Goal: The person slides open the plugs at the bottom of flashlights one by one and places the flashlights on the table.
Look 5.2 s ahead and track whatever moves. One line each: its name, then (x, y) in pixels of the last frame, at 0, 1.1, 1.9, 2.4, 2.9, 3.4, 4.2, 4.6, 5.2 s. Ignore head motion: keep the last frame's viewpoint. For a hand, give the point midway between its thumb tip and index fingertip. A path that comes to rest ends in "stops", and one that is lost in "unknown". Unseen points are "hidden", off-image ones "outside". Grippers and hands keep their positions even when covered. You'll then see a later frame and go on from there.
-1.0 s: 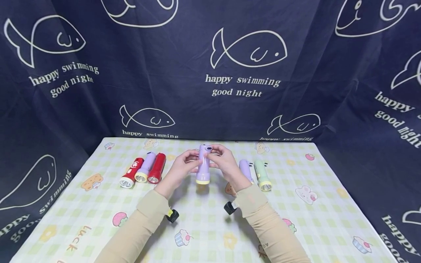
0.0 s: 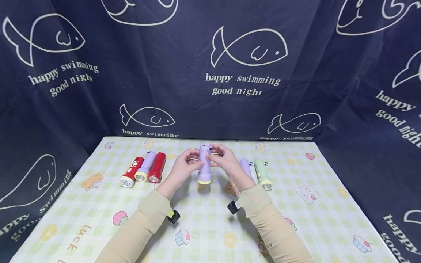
right hand: (211, 152) (212, 152) (212, 154) (213, 157) (212, 160) stops

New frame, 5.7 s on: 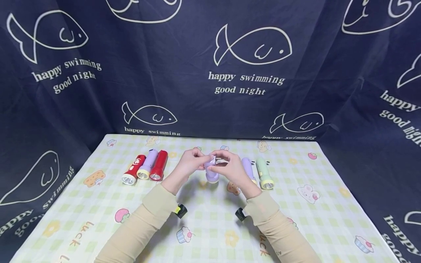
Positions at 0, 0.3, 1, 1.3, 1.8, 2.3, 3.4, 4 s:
purple flashlight with yellow rim: (212, 169) (212, 168) (214, 167) (214, 167) (214, 167) (215, 166) (216, 162) (219, 158)
left hand: (212, 159) (212, 158) (213, 154) (213, 153) (216, 158) (217, 160) (217, 155) (221, 152)
right hand: (214, 161) (214, 160) (217, 158) (220, 155) (221, 154) (221, 153) (225, 153) (226, 159)

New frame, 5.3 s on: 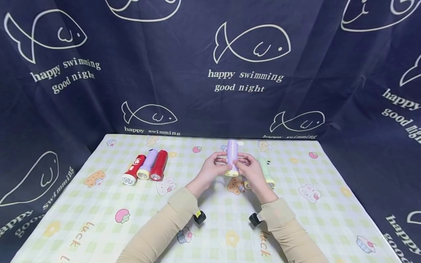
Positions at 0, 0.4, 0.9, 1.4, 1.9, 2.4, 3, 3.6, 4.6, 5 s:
purple flashlight with yellow rim: (232, 158) (232, 160) (231, 163) (230, 167) (230, 170) stops
left hand: (233, 160) (234, 162) (234, 166) (233, 170) (233, 173) (233, 173) (231, 171) (220, 164) (187, 161) (173, 160)
right hand: (240, 158) (239, 161) (240, 163) (238, 167) (237, 169) (238, 170) (236, 167) (229, 160) (198, 159) (189, 162)

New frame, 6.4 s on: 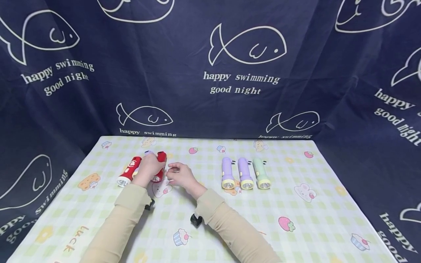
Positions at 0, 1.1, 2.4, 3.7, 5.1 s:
all-red flashlight: (159, 167) (165, 164) (183, 165) (193, 165) (201, 164)
left hand: (163, 163) (169, 160) (187, 161) (196, 159) (203, 159)
right hand: (170, 171) (173, 167) (188, 157) (199, 156) (205, 154)

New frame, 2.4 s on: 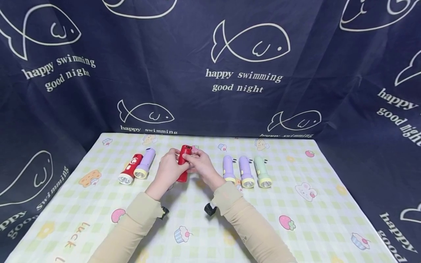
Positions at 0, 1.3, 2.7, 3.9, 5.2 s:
all-red flashlight: (184, 163) (195, 162) (203, 162) (206, 165) (207, 166)
left hand: (189, 158) (197, 157) (205, 157) (205, 153) (208, 154)
right hand: (189, 155) (201, 154) (207, 152) (210, 155) (210, 158)

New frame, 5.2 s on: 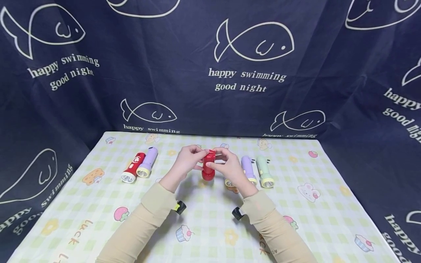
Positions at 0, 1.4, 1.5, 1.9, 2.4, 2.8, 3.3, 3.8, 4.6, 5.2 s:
all-red flashlight: (209, 165) (210, 166) (210, 166) (211, 165) (212, 165) (214, 163) (213, 162) (214, 162) (213, 161) (211, 155)
right hand: (213, 158) (213, 160) (213, 159) (213, 159) (215, 157) (218, 153) (218, 151) (219, 151) (219, 151) (218, 157)

